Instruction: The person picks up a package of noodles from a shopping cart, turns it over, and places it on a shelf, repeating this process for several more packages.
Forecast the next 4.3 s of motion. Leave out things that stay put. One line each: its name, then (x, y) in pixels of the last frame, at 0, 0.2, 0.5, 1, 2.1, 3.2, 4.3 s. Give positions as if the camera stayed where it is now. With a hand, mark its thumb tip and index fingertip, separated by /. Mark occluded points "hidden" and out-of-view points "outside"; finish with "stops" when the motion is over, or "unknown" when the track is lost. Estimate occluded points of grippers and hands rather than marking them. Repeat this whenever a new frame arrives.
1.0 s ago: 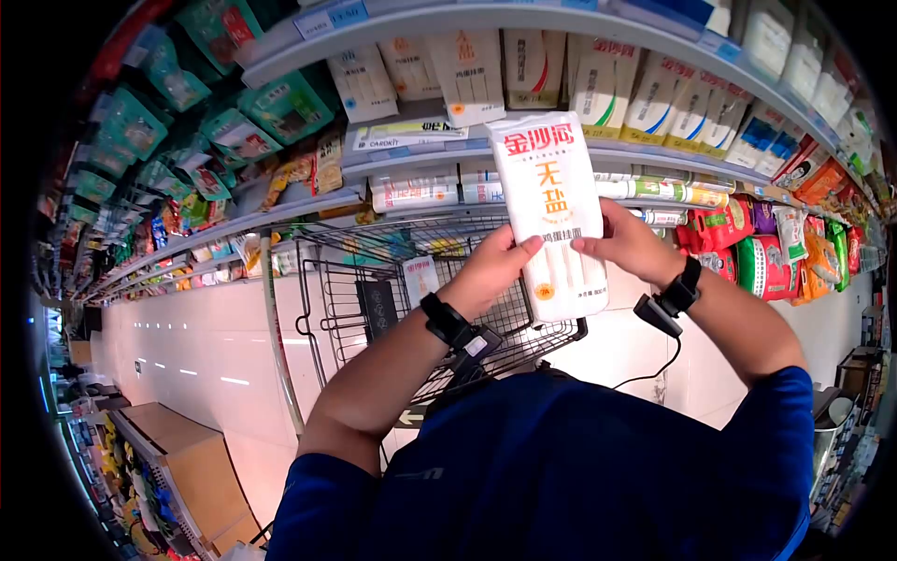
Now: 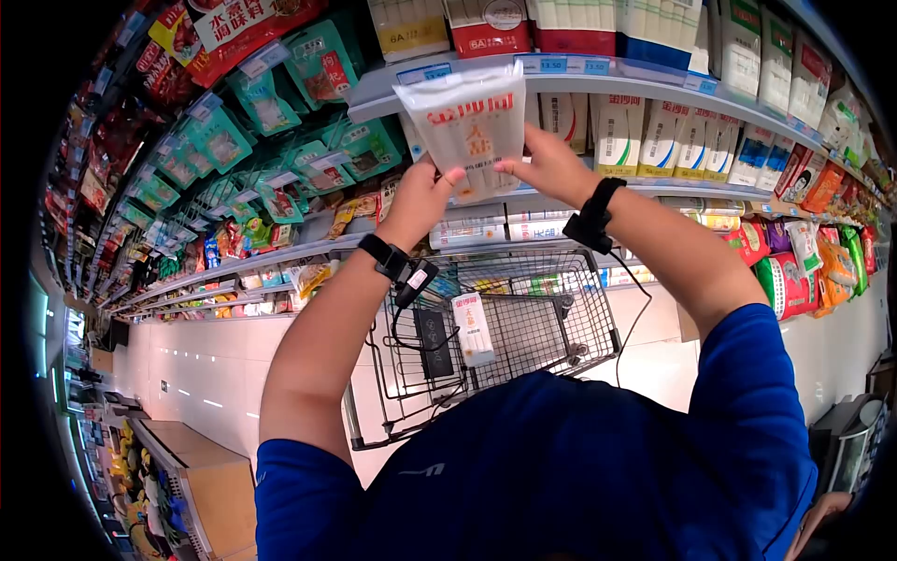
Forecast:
white noodle package with red lettering: (469, 136) (449, 152) (460, 132) (469, 129) hidden (472, 142) (472, 142)
white noodle package with red lettering: (472, 330) (472, 330) (472, 330) (472, 330) (471, 325) (508, 275) (588, 249)
left hand: (463, 168)/(458, 157) (445, 173)/(444, 163) (450, 149)/(446, 146) (459, 126)/(446, 133) (471, 333)/(462, 329) (504, 286)/(501, 280) (563, 237)/(552, 232)
right hand: (498, 164)/(500, 128) (482, 168)/(481, 144) (484, 145)/(486, 132) (481, 125)/(488, 121) (485, 324)/(489, 327) (520, 274)/(521, 273) (597, 242)/(577, 230)

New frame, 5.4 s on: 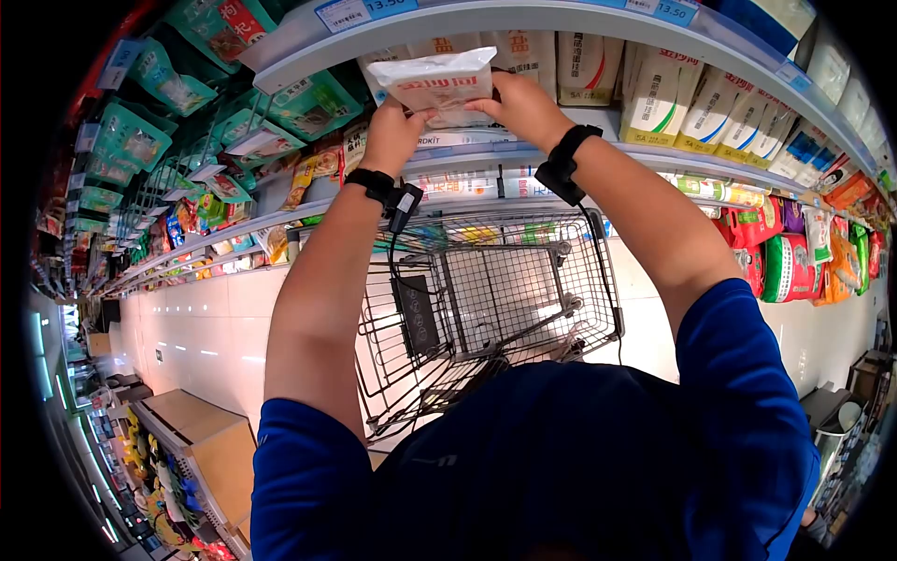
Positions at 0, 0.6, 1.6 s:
white noodle package with red lettering: (439, 90) (450, 81) (460, 88)
left hand: (434, 107)/(421, 94) (438, 76)/(419, 86) (330, 382)/(305, 373)
right hand: (463, 102)/(478, 85) (482, 83)/(485, 55) (689, 353)/(683, 342)

